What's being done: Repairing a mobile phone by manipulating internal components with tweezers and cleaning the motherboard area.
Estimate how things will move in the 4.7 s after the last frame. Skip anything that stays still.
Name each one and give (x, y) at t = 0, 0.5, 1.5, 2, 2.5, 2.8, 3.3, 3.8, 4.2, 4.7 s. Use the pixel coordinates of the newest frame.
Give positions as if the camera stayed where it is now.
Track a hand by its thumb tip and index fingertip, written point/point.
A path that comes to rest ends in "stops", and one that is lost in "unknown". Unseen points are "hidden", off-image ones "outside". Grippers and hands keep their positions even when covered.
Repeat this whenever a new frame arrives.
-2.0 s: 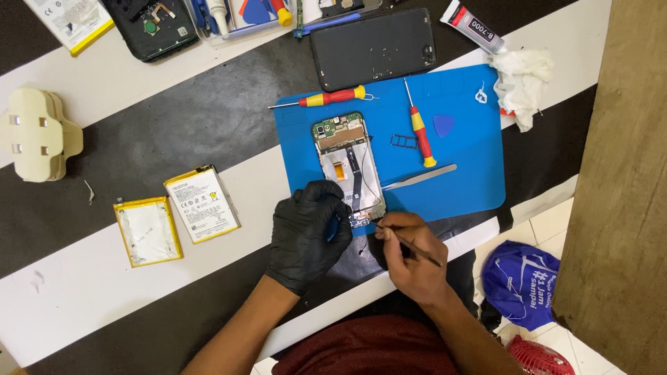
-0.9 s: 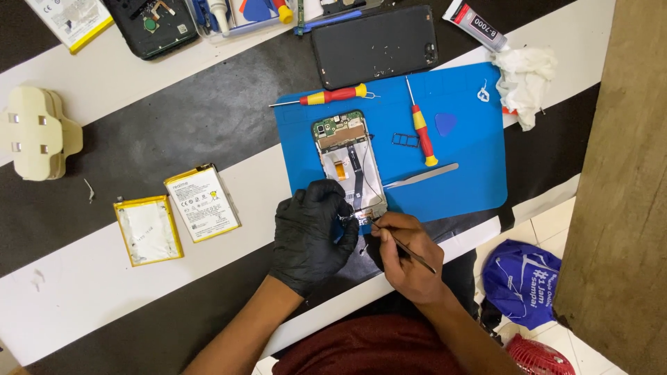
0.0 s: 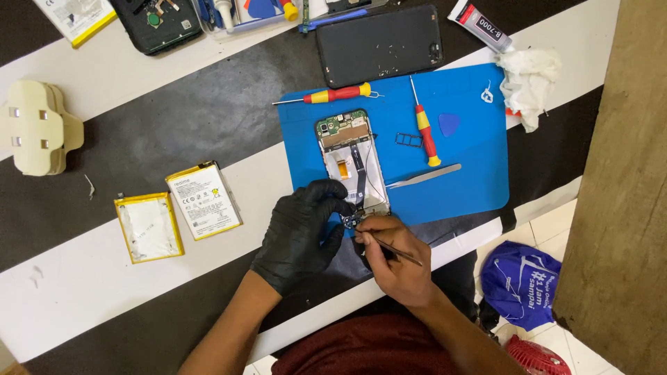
metal tweezers: (390, 248) (390, 251) (394, 242) (393, 243) (392, 242) (397, 243) (391, 247) (398, 244) (402, 241) (444, 185)
left hand: (338, 225)/(344, 213) (338, 226)/(343, 212) (340, 224)/(346, 213) (344, 223)/(344, 213) (340, 217)/(343, 214) (342, 217)/(345, 214) (343, 219)/(347, 214) (351, 218)/(344, 204) (354, 219)/(350, 207) (344, 216)/(349, 215)
right hand: (365, 232)/(368, 240) (366, 233)/(367, 244) (369, 225)/(370, 236) (369, 224)/(369, 239) (368, 225)/(369, 239) (371, 225)/(372, 238) (368, 226)/(370, 241) (372, 224)/(376, 243) (376, 223)/(377, 237) (429, 205)/(443, 206)

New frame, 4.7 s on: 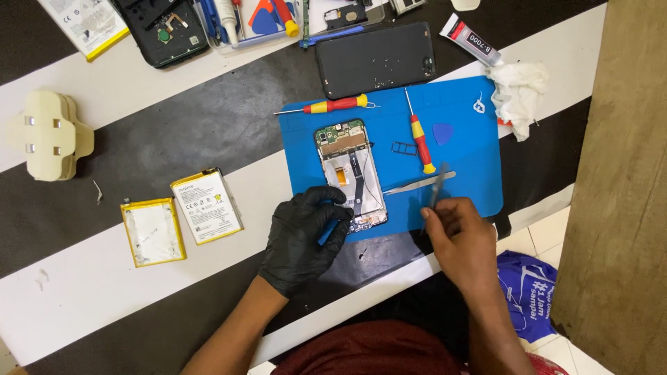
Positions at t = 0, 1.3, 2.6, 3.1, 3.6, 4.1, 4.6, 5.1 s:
metal tweezers: (437, 189) (424, 181) (379, 89) stops
crumpled white tissue: (518, 95) (518, 95) (402, 125) (357, 135) (357, 135) (359, 139) (353, 140) (357, 136)
left hand: (342, 221)/(347, 219) (351, 213)/(354, 183) (356, 211)/(357, 173) (350, 209)/(352, 181) (358, 203)/(354, 174) (355, 212)/(354, 187) (353, 208)/(352, 189) (358, 214)/(351, 196)
right hand: (425, 210)/(438, 211) (424, 203)/(436, 197) (412, 150)/(418, 137) (369, 148)/(353, 146) (366, 150)/(348, 145) (365, 156)/(348, 155) (365, 152)/(349, 155) (378, 143)/(357, 149)

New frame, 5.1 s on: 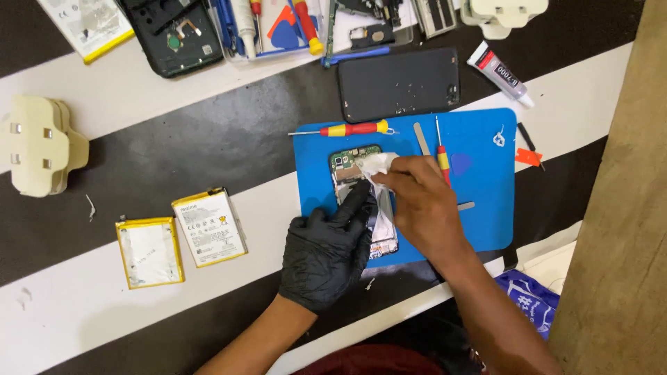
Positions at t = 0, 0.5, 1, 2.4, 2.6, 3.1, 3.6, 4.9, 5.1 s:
metal tweezers: (466, 206) (466, 206) (466, 206) (466, 206) (466, 206) (466, 206) (432, 217) (456, 228) (459, 192)
crumpled white tissue: (376, 168) (377, 165) (375, 184) (381, 165) (429, 180) (504, 171) stops
left hand: (369, 245)/(362, 224) (382, 246)/(363, 225) (343, 219)/(334, 199) (348, 211)/(352, 187) (346, 214)/(351, 185) (348, 224)/(357, 205) (355, 253)/(367, 240) (359, 266)/(375, 224) (368, 245)/(376, 214)
right hand: (396, 176)/(375, 180) (396, 176)/(374, 179) (383, 193)/(369, 189) (399, 183)/(376, 181) (443, 181)/(431, 173) (439, 234)/(442, 224) (449, 222)/(443, 212) (445, 229)/(451, 220) (431, 191)/(442, 186)

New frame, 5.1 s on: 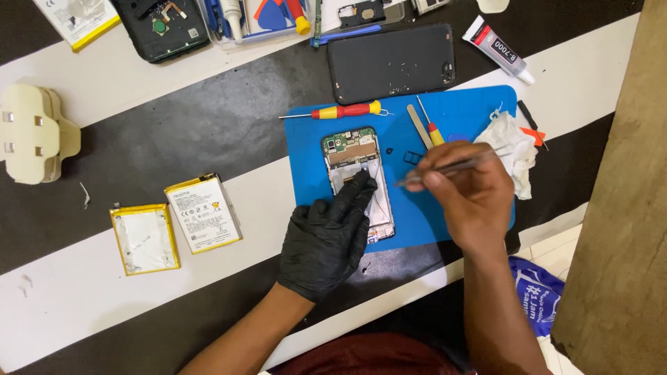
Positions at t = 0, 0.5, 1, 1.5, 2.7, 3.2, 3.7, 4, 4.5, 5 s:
metal tweezers: (450, 168) (407, 139) (399, 133) (397, 134) (403, 138) (405, 139) (404, 140) (411, 149) (416, 145) (420, 158)
left hand: (363, 230)/(372, 198) (362, 221)/(372, 184) (366, 226)/(373, 186) (367, 227)/(373, 181) (368, 227)/(376, 181) (368, 225)/(374, 179) (370, 227)/(375, 178) (369, 226)/(377, 180) (376, 210)/(375, 168) (371, 215)/(371, 175)
right hand: (425, 171)/(436, 165) (399, 144)/(410, 148) (394, 139)/(403, 144) (394, 143)/(402, 144) (393, 147)/(402, 147) (394, 150)/(403, 149) (393, 147)/(402, 148) (394, 150)/(405, 151) (395, 153)/(404, 146) (401, 157)/(408, 156)

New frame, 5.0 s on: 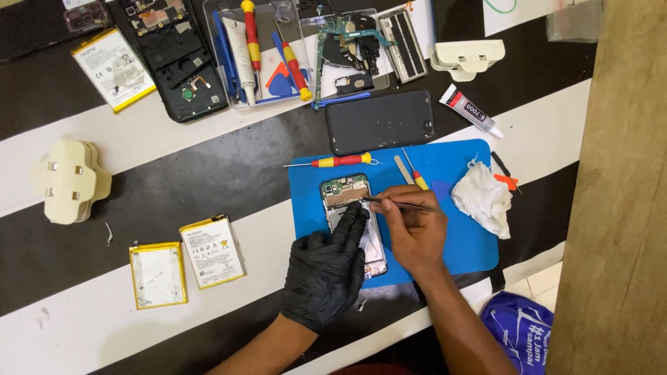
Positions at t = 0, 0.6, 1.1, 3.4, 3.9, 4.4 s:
metal tweezers: (401, 205) (401, 211) (399, 215) (403, 213) (406, 213) (409, 216)
right hand: (390, 201)/(395, 201) (386, 204)/(388, 206) (378, 211)/(387, 208) (388, 212)/(392, 206) stops

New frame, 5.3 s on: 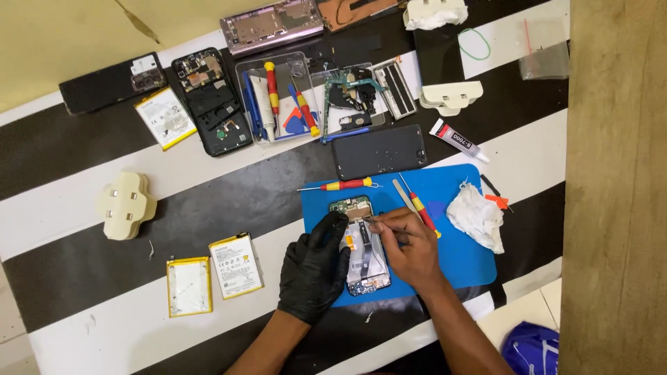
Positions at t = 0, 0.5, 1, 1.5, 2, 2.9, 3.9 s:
metal tweezers: (396, 230) (385, 224) (380, 223) stops
left hand: (344, 251)/(346, 223) (344, 251)/(347, 223) (332, 243)/(342, 218) (326, 234)/(327, 208) stops
right hand: (382, 223)/(381, 223) (374, 219)/(376, 219) (366, 217)/(369, 219) (365, 217)/(367, 220) (359, 219)/(364, 222) (363, 221)/(367, 223) (354, 221)/(359, 226)

